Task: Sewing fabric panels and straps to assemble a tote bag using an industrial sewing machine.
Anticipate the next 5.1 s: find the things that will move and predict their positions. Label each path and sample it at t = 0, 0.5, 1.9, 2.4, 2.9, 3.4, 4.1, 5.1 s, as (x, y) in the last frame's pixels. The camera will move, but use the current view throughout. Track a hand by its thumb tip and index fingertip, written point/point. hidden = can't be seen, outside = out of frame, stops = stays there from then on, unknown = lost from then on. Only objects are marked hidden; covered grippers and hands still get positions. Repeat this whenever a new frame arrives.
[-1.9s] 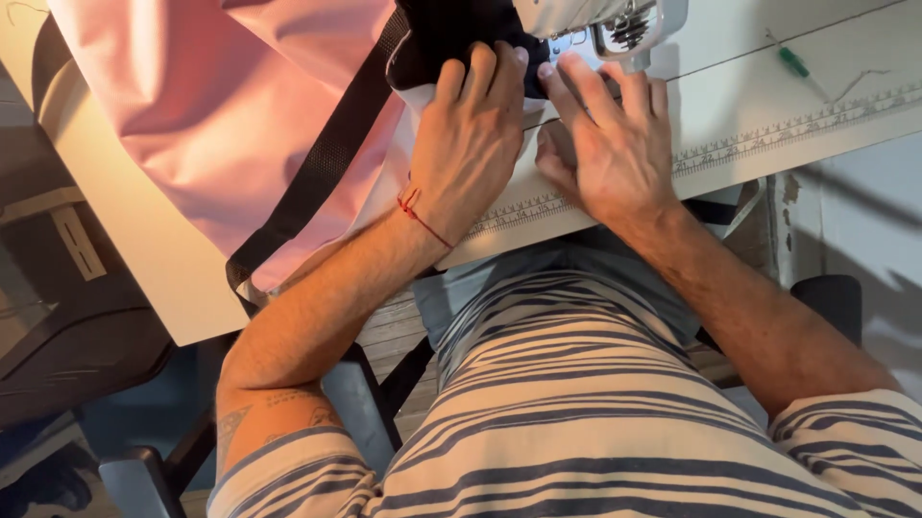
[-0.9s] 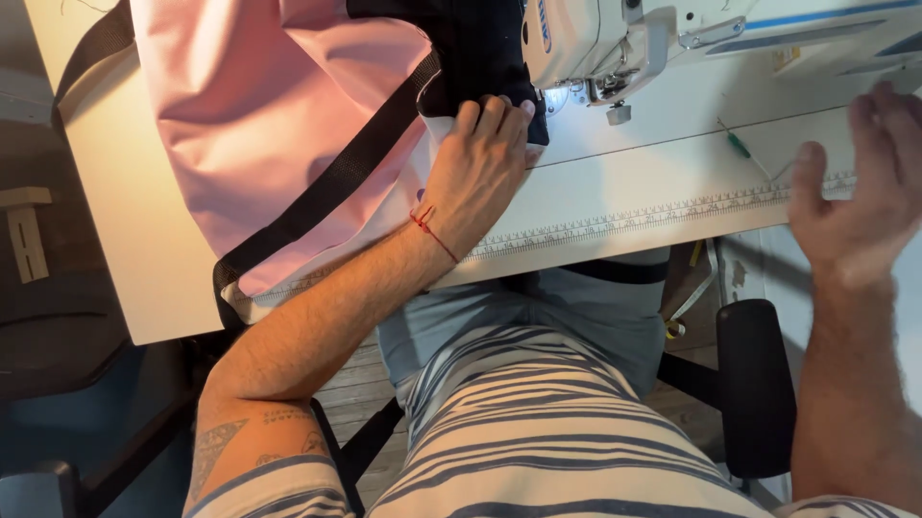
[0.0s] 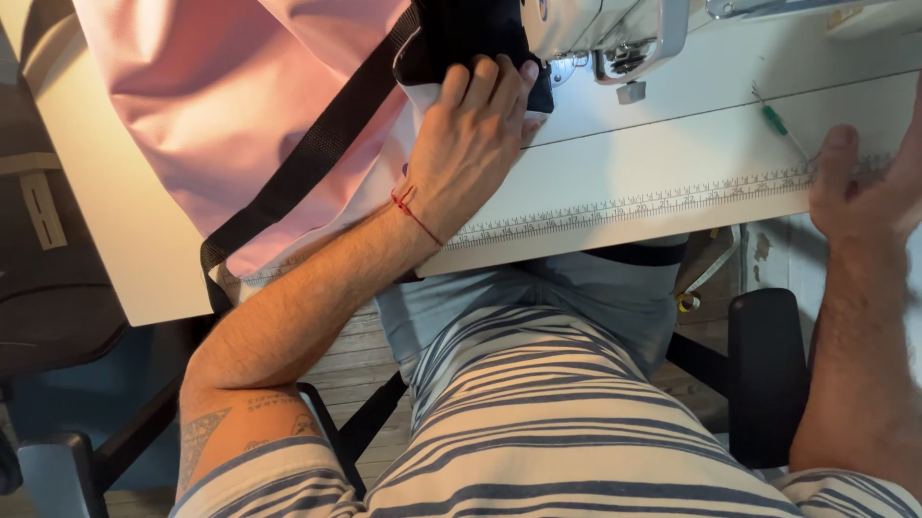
left hand: (533, 122)/(514, 59) (529, 111)/(502, 55) (535, 105)/(513, 46) (536, 111)/(524, 48) (538, 100)/(517, 40) (539, 97)/(522, 37) (543, 98)/(528, 38) (541, 116)/(526, 54)
right hand: (833, 134)/(906, 69) (829, 131)/(869, 76) (836, 130)/(848, 103) (838, 117)/(851, 88) (836, 126)/(845, 99) (835, 121)/(844, 98) (841, 115)/(845, 86) (847, 132)/(868, 95)

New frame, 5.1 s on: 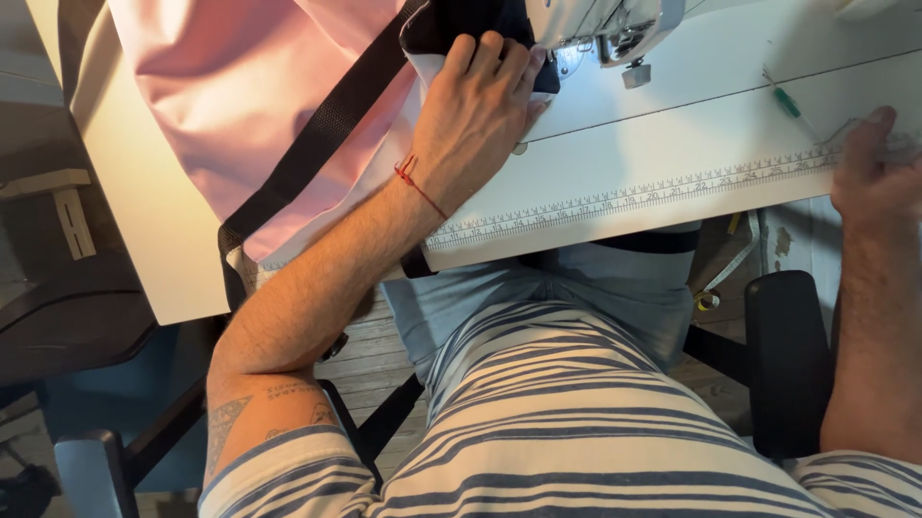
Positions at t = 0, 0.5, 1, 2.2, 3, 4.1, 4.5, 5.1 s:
pink and light blue tote bag with black straps: (295, 98) (306, 84) (298, 83) (275, 83) (283, 103) (176, 322) (225, 292) (339, 361)
green seam ripper: (787, 102) (787, 102) (787, 102) (562, 24) (658, 105) (582, 131) hidden hidden
left hand: (541, 103)/(525, 43) (533, 115)/(516, 58) (517, 124)/(504, 62) (483, 106)/(481, 47) (485, 149)/(488, 98) outside outside outside/(164, 509)

